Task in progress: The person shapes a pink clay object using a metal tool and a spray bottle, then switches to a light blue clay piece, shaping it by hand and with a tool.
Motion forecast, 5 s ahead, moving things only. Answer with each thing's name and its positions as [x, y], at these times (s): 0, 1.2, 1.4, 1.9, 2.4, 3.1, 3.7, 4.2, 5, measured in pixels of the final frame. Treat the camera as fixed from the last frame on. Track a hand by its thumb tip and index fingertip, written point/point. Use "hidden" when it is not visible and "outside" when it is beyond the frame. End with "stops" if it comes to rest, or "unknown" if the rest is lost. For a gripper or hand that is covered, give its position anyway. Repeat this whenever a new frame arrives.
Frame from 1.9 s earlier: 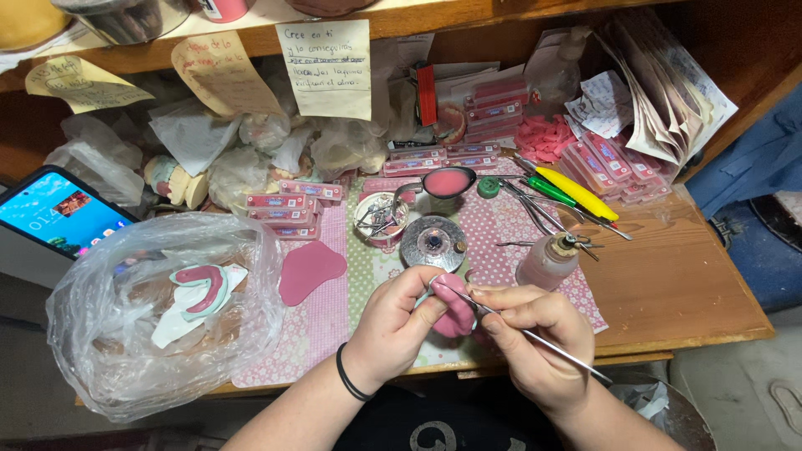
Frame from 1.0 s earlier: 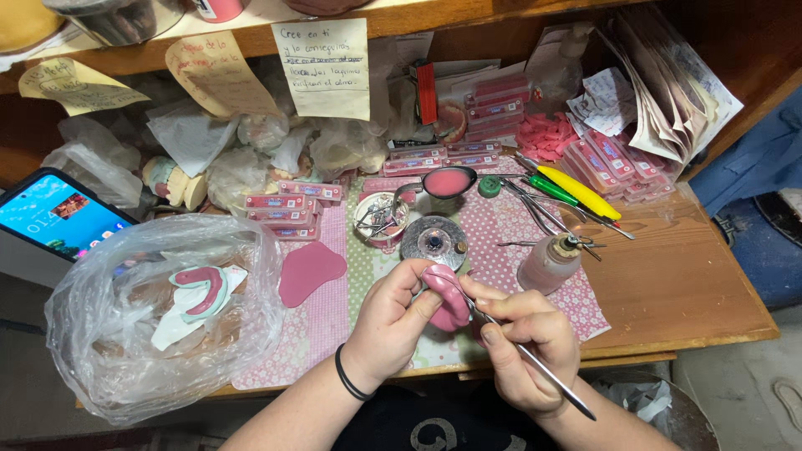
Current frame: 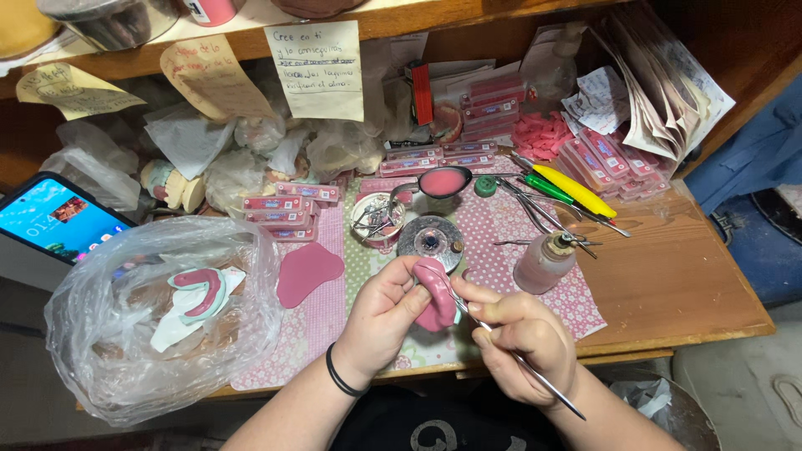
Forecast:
pink wax rim on light blue dental cast: [434, 296] [442, 320] [446, 329] [412, 278] [430, 302] [437, 286] [432, 285] [429, 282] [426, 299]
metal wax carving knife: [516, 356] [517, 315] [524, 334] [504, 333] [515, 330] [516, 322] [585, 291] [538, 333] [597, 279]
translucent squeeze bottle with nozzle: [545, 262] [545, 262] [545, 262] [545, 262] [545, 262] [545, 262] [546, 264] [487, 308] [560, 255]
left hand: [428, 289]/[440, 276] [445, 310]/[450, 300] [451, 324]/[462, 317] [408, 273]/[413, 257] [433, 295]/[438, 261] [436, 316]/[433, 282] [437, 307]/[431, 270] [438, 307]/[423, 265] [433, 295]/[422, 283]
right hand: [484, 338]/[500, 346] [470, 293]/[511, 304] [480, 305]/[515, 334] [477, 319]/[488, 320] [469, 320]/[509, 323] [469, 302]/[511, 318] [527, 287]/[582, 284] [475, 333]/[533, 329] [542, 276]/[595, 272]

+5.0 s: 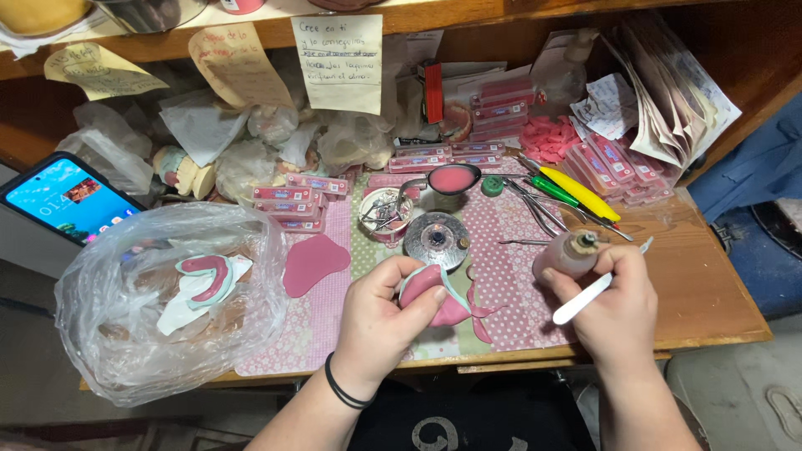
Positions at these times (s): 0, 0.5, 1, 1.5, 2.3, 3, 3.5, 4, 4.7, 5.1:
pink wax rim on light blue dental cast: [434, 296] [434, 298] [436, 300] [436, 300] [441, 306] [444, 305] [445, 309] [445, 317] [437, 314] [438, 314]
metal wax carving knife: [601, 283] [598, 365] [534, 349] [525, 334] [523, 340] [535, 322] [530, 344] [530, 356] [575, 353] [540, 347]
left hand: [441, 292]/[431, 280] [442, 296]/[439, 283] [448, 293]/[444, 284] [446, 293]/[439, 284] [453, 294]/[446, 280] [458, 301]/[454, 286] [457, 303]/[452, 288] [456, 313]/[452, 303] [461, 313]/[445, 300] [460, 310]/[446, 299]
right hand: [547, 279]/[600, 276] [567, 329]/[531, 298] [475, 320]/[490, 320] [471, 320]/[486, 319] [476, 321]/[494, 320] [494, 291]/[480, 278] [498, 297]/[511, 310] [472, 318]/[499, 323] [529, 308]/[489, 299] [475, 334]/[486, 326]

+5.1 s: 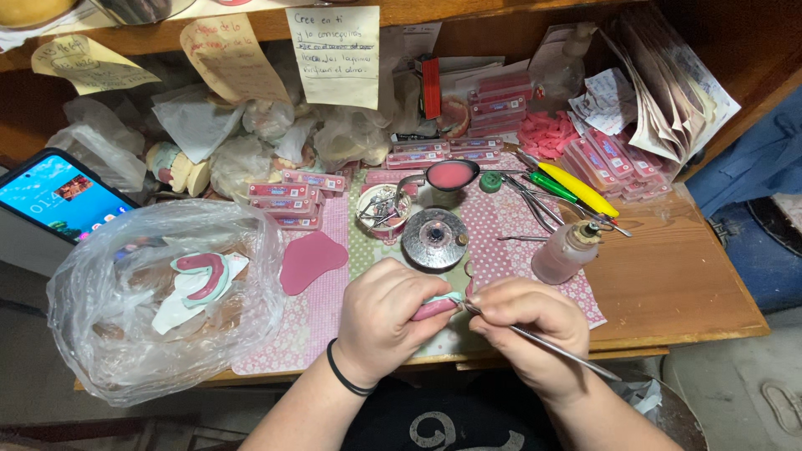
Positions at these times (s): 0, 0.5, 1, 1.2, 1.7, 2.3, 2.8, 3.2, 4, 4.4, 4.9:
pink wax rim on light blue dental cast: [436, 307] [435, 309] [433, 309] [437, 308] [437, 310] [431, 305] [440, 275] [442, 272] [448, 273] [446, 275] [446, 287]
metal wax carving knife: [539, 340] [532, 343] [526, 353] [542, 353] [536, 353] [593, 374] [585, 289] [547, 336] [539, 340] [550, 336] [599, 296]
translucent squeeze bottle with nozzle: [564, 252] [564, 252] [564, 252] [564, 252] [564, 252] [564, 252] [563, 252] [508, 298] [499, 301] [513, 294] [572, 254]
left hand: [459, 303]/[444, 292] [454, 305]/[443, 295] [457, 308]/[441, 293] [459, 305]/[444, 294] [457, 312]/[436, 288] [449, 301]/[442, 279] [426, 293]/[429, 256] [432, 300]/[433, 256] [444, 302]/[444, 268] [440, 305]/[438, 262] [427, 298]/[434, 270]
right hand: [474, 327]/[485, 318] [467, 329]/[488, 331] [466, 331]/[489, 335] [484, 328]/[507, 329] [471, 332]/[493, 334] [532, 330]/[539, 315] [541, 270]/[596, 265] [493, 324]/[548, 314] [481, 323]/[539, 330] [502, 309]/[552, 321] [557, 271]/[610, 272]

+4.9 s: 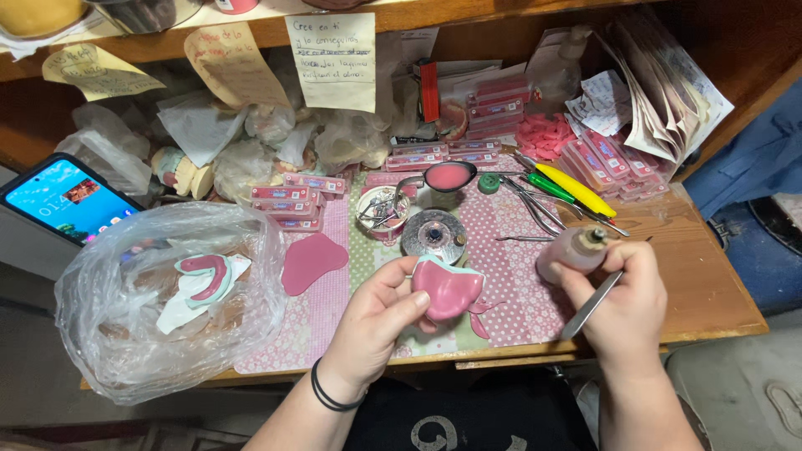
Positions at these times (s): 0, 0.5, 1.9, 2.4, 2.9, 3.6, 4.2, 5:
pink wax rim on light blue dental cast: [446, 287] [451, 293] [446, 303] [445, 299] [443, 298] [431, 296] [428, 294] [424, 290]
metal wax carving knife: [599, 296] [653, 378] [518, 330] [521, 336] [519, 338] [508, 337] [514, 335] [533, 328]
left hand: [427, 297]/[435, 270] [435, 299]/[442, 270] [447, 307]/[453, 274] [442, 302]/[449, 268] [439, 300]/[446, 270] [433, 298]/[436, 273] [442, 304]/[433, 271] [422, 287]/[422, 264]
right hand: [557, 271]/[610, 272] [649, 355]/[585, 293] [475, 317]/[491, 316] [473, 314]/[493, 326] [470, 316]/[491, 331] [461, 318]/[480, 328] [469, 324]/[490, 334] [483, 316]/[500, 316]

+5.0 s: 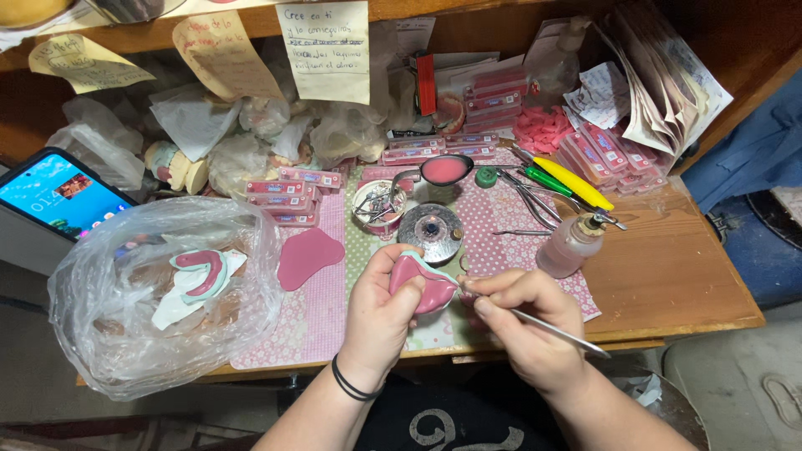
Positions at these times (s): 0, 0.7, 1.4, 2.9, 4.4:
pink wax rim on light blue dental cast: [422, 283] [420, 282] [425, 278] [430, 272] [434, 302]
metal wax carving knife: [531, 319] [523, 333] [512, 331] [493, 281] [508, 306]
left hand: [420, 280]/[420, 257] [420, 278]/[414, 255] [423, 275]/[416, 251] [425, 273]/[417, 249] [437, 296]/[443, 269]
right hand: [481, 308]/[498, 308] [477, 314]/[491, 315] [473, 308]/[484, 313] [465, 267]/[486, 258] [493, 294]/[507, 290]

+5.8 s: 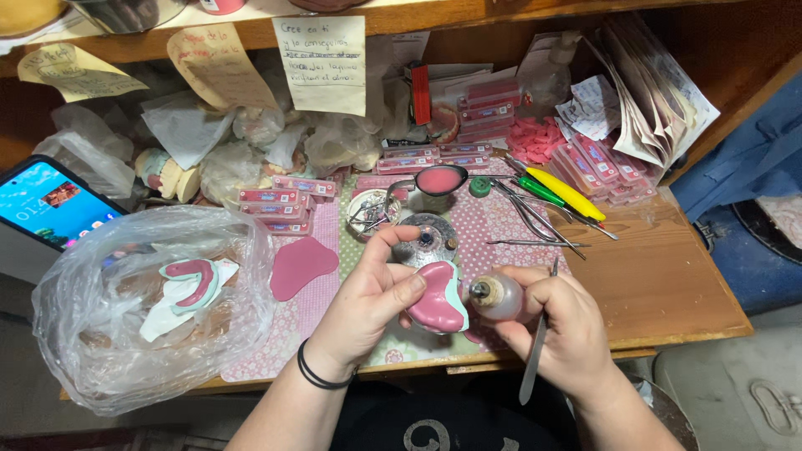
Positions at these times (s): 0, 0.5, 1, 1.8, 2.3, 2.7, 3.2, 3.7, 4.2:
pink wax rim on light blue dental cast: [437, 297] [439, 308] [451, 302] [446, 294] [443, 295] [442, 295] [441, 295] [421, 290] [396, 295]
metal wax carving knife: [540, 331] [587, 288] [659, 349] [517, 329] [514, 329] [514, 330] [512, 334] [524, 316] [466, 330]
translucent squeeze bottle with nozzle: [499, 298] [554, 250] stops
left hand: [422, 280]/[420, 238] [432, 294]/[446, 269] [440, 289]/[441, 276] [445, 296]/[454, 264] [442, 298]/[451, 264] [441, 297]/[448, 265] [438, 296]/[446, 264] [412, 297]/[422, 280] [393, 303]/[400, 278]
right hand: [492, 319]/[536, 314] [537, 269]/[590, 265] [663, 322]/[640, 255] [469, 305]/[491, 307] [465, 307]/[486, 310] [469, 308]/[495, 318] [470, 310]/[489, 319] [483, 304]/[498, 303] [437, 342]/[461, 319]

